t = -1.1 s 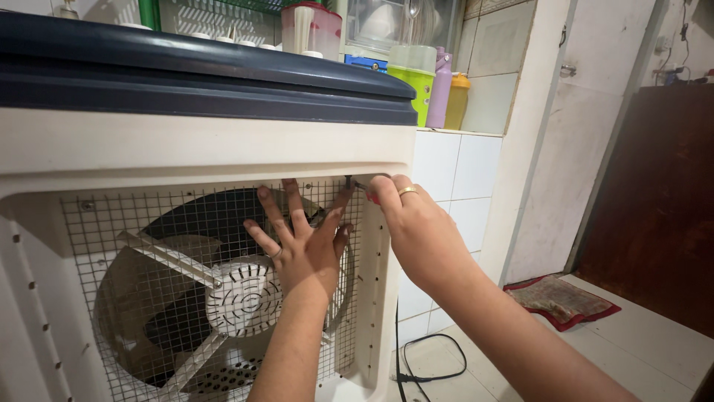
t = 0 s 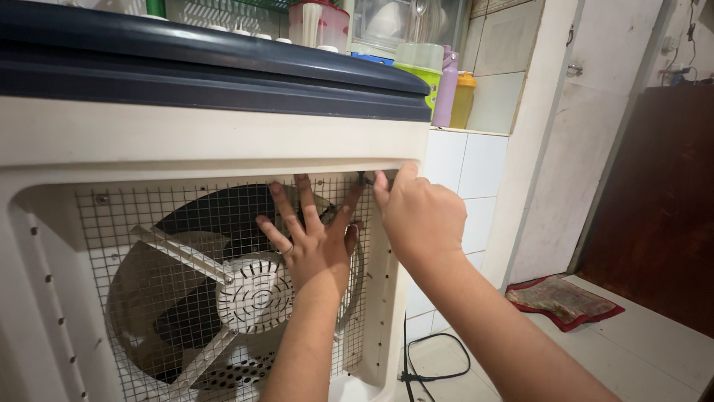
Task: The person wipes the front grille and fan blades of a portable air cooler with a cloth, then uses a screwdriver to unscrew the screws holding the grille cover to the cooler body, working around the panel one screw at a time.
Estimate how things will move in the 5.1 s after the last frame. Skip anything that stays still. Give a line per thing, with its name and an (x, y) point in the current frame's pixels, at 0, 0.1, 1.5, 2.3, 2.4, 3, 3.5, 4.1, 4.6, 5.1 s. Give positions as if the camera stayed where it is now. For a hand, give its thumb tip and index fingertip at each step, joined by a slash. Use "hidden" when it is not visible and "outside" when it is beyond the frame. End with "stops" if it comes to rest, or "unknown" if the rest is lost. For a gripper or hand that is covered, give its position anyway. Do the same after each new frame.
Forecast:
red-handled screwdriver: (383, 183) (383, 184) (381, 186) (393, 196) (400, 192) (398, 193) (397, 193) (393, 192) (389, 195) (404, 192)
right hand: (379, 175)/(406, 195) (381, 175)/(407, 197) (371, 188)/(398, 197) (391, 206)/(410, 201) (400, 203)/(413, 196) (407, 212)/(415, 196) (403, 212)/(411, 195) (404, 208)/(404, 186) (386, 202)/(407, 199) (388, 180)/(408, 216)

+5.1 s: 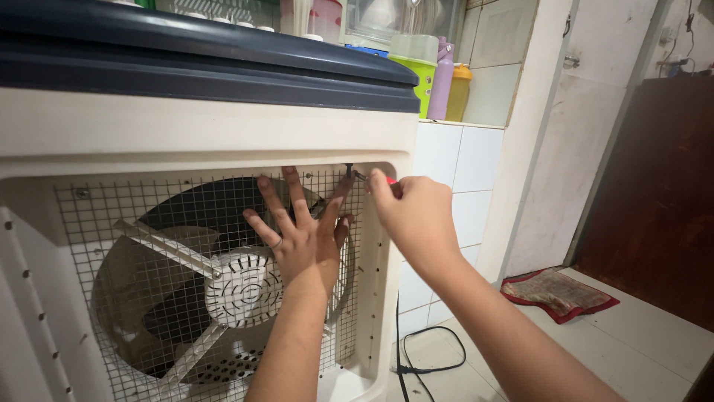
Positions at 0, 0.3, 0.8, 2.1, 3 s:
red-handled screwdriver: (389, 183) (377, 187) (372, 194) (382, 185) (383, 183)
right hand: (373, 171)/(394, 207) (384, 172)/(383, 207) (376, 178)/(382, 228) (385, 199)/(384, 180) (375, 192)/(386, 179)

